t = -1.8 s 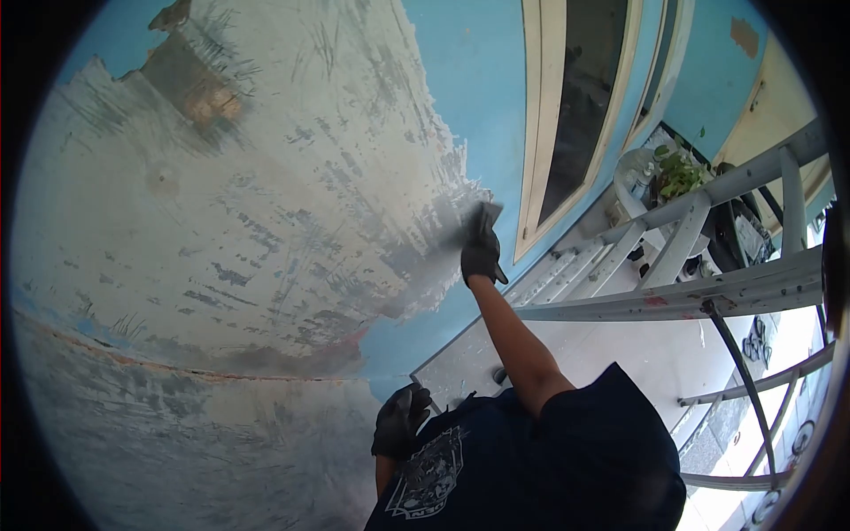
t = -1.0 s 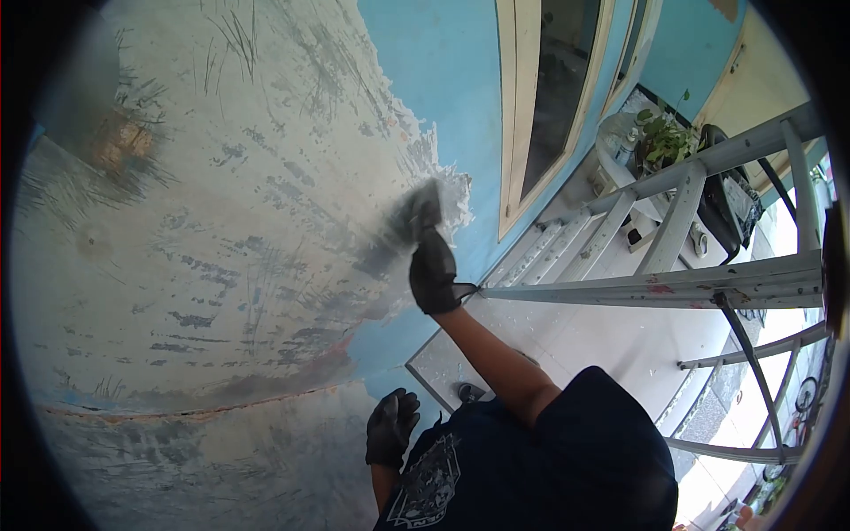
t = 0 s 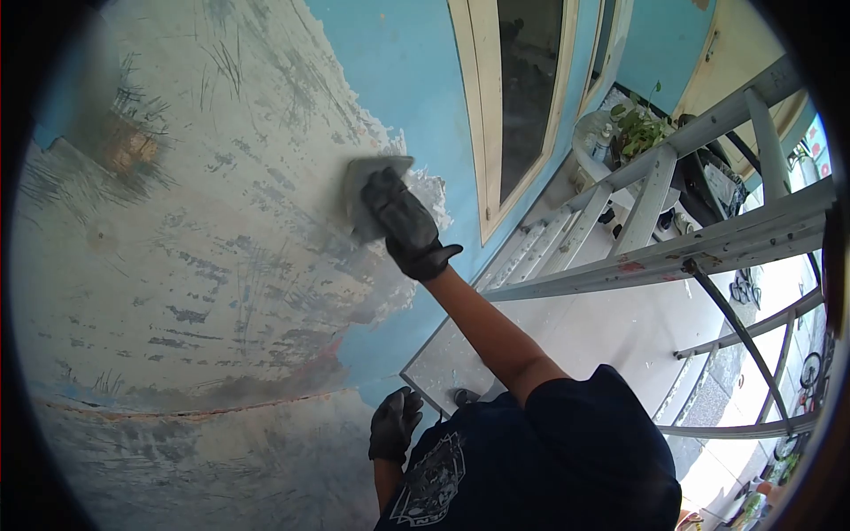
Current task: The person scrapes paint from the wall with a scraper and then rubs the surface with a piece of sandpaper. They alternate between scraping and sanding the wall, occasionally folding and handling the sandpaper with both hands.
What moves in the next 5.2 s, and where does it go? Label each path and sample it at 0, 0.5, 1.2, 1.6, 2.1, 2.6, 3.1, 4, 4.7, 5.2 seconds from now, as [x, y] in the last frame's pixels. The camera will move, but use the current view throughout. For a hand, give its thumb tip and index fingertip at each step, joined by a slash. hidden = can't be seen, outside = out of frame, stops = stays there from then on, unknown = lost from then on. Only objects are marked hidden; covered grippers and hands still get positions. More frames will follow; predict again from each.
dark folded sandpaper sheet: [373, 194] [435, 205] [310, 229] [299, 241] [297, 277] [375, 390] [443, 400] [153, 437] [320, 187] [474, 69]
left hand: [394, 396]/[406, 390] [394, 399]/[404, 392] [391, 381]/[402, 376] [374, 367]/[387, 360] [375, 372]/[387, 366] [372, 404]/[324, 379] [443, 418]/[436, 399] [204, 412]/[178, 406] [352, 203]/[304, 163] [492, 334]/[429, 288]
right hand: [408, 208]/[402, 182] [417, 231]/[421, 208] [401, 220]/[390, 194] [350, 242]/[324, 230] [395, 251]/[352, 222] [403, 381]/[374, 384] [468, 402]/[438, 392] [484, 271]/[473, 264] [498, 233]/[466, 242] [482, 79]/[499, 53]

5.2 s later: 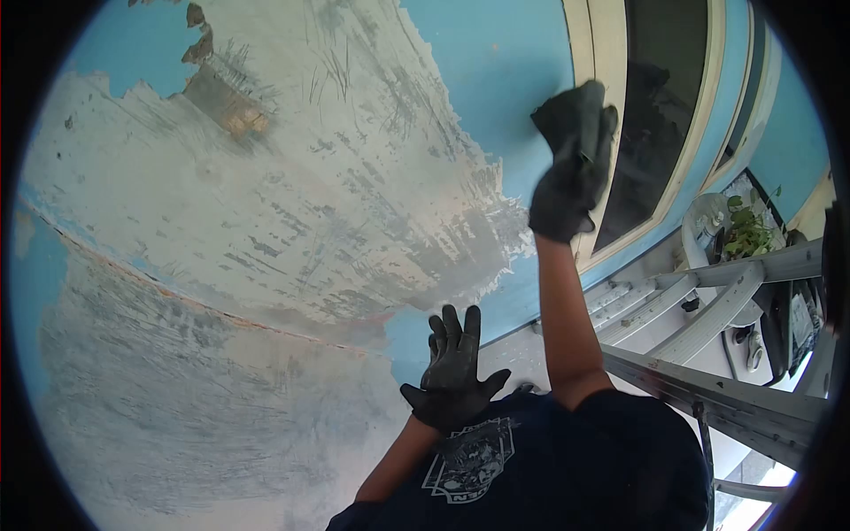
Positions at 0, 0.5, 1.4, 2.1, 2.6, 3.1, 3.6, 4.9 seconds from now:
dark folded sandpaper sheet: [571, 125] [459, 107] [478, 273] [471, 341] [460, 295] [464, 313] [469, 315] [472, 366]
left hand: [503, 373]/[466, 310] [454, 405]/[432, 374] [445, 293]/[439, 275] [423, 318]/[422, 298] [435, 316]/[430, 299] [443, 332]/[440, 316] [443, 334]/[439, 317] [464, 386]/[466, 361]
right hand: [576, 138]/[601, 114] [466, 164]/[462, 124] [544, 274]/[485, 273] [512, 311]/[489, 296] [480, 320]/[473, 293] [489, 319]/[477, 304] [485, 327]/[477, 309] [505, 366]/[488, 355]

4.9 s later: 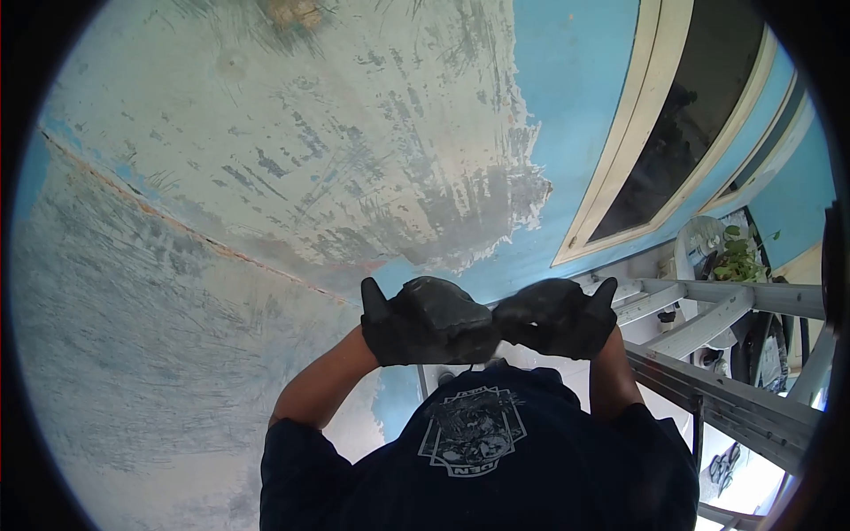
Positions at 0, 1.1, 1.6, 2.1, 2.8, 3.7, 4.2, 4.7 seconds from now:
dark folded sandpaper sheet: [486, 325] [478, 332] [473, 317] [495, 248] [561, 63] [415, 109] [452, 111] [478, 69]
left hand: [473, 345]/[480, 319] [455, 334]/[462, 314] [455, 343]/[458, 332] [442, 271]/[442, 262] [417, 290]/[428, 278] [406, 329]/[417, 332] [400, 343]/[409, 339] [392, 335]/[398, 324]
right hand: [523, 330]/[505, 315] [510, 323]/[507, 309] [510, 360]/[497, 317] [505, 292]/[500, 257] [547, 96]/[565, 73] [474, 82]/[472, 56] [427, 138]/[432, 103] [472, 67]/[490, 45]

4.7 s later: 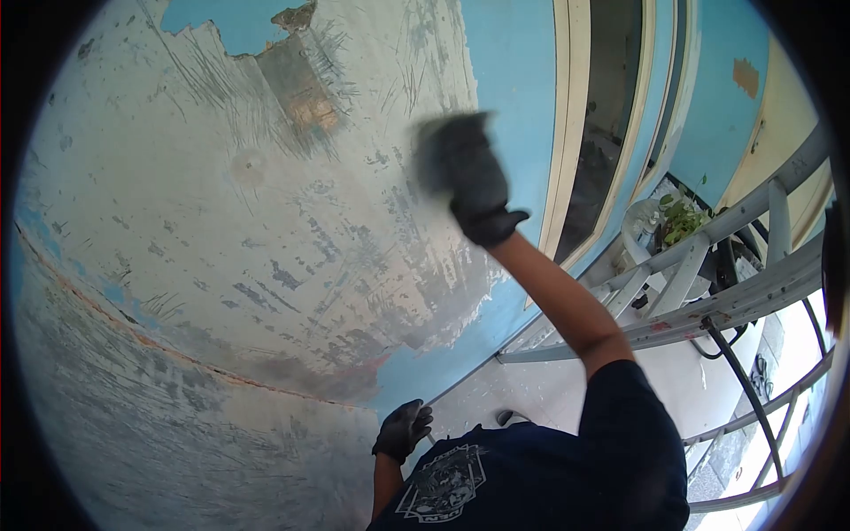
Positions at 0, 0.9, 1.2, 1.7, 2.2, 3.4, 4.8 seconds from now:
dark folded sandpaper sheet: [453, 153] [376, 176] [448, 31] [374, 24] [367, 23] hidden outside
left hand: [425, 415]/[424, 405] [424, 415]/[427, 409] [427, 420]/[427, 410] [434, 420]/[431, 412] [412, 396]/[415, 383] [384, 381]/[385, 366] [376, 392]/[382, 371]
right hand: [449, 153]/[457, 130] [422, 102]/[423, 73] [435, 66]/[421, 36] outside outside unknown

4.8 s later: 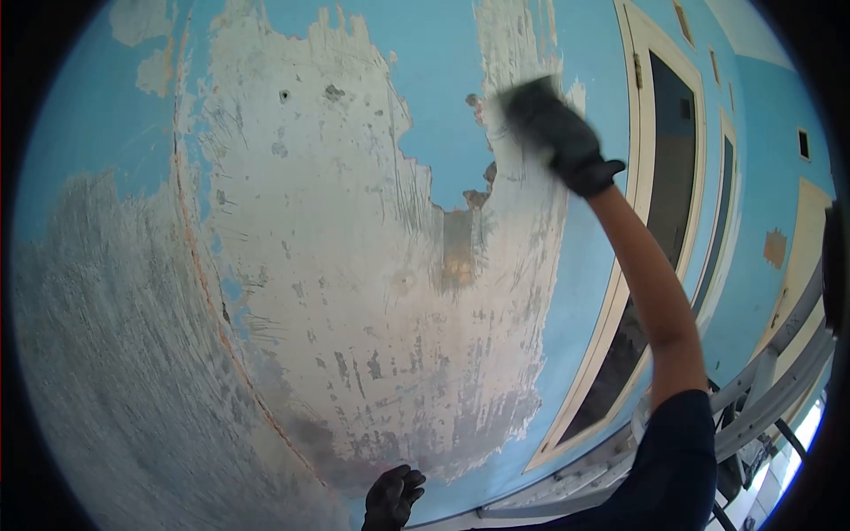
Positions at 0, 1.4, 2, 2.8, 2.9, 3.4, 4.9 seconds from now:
dark folded sandpaper sheet: [530, 113] [587, 242] [530, 228] [563, 329] [458, 383] [508, 384] [498, 422]
left hand: [398, 481]/[407, 468] [420, 493]/[429, 485] [413, 496]/[419, 486] [417, 468]/[421, 459] [420, 469]/[423, 460] [433, 470]/[436, 460] [443, 517]/[436, 512]
right hand: [547, 136]/[523, 105] [546, 261]/[540, 241] [487, 266]/[488, 244] [511, 348]/[507, 336] [510, 349]/[509, 334] [508, 380]/[513, 366] [500, 436]/[512, 419]

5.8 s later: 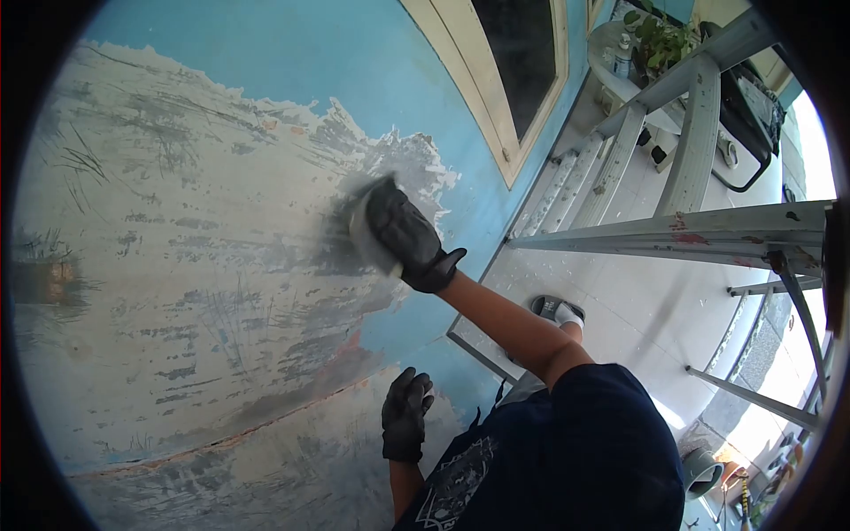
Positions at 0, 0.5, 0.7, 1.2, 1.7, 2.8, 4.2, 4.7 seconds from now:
dark folded sandpaper sheet: [377, 224] [450, 211] [379, 245] [434, 256] [436, 283] [407, 268] [433, 284] [440, 328]
left hand: [416, 386]/[413, 374] [402, 385]/[400, 371] [407, 380]/[404, 366] [408, 381]/[405, 367] [417, 395]/[411, 382] [415, 391]/[412, 383] [429, 392]/[425, 385] [420, 373]/[434, 368]
right hand: [401, 218]/[402, 190] [432, 218]/[442, 190] [400, 244]/[393, 218] [423, 268]/[421, 250] [423, 280]/[423, 268] [397, 294]/[398, 271] [411, 291]/[417, 270] [441, 333]/[436, 331]

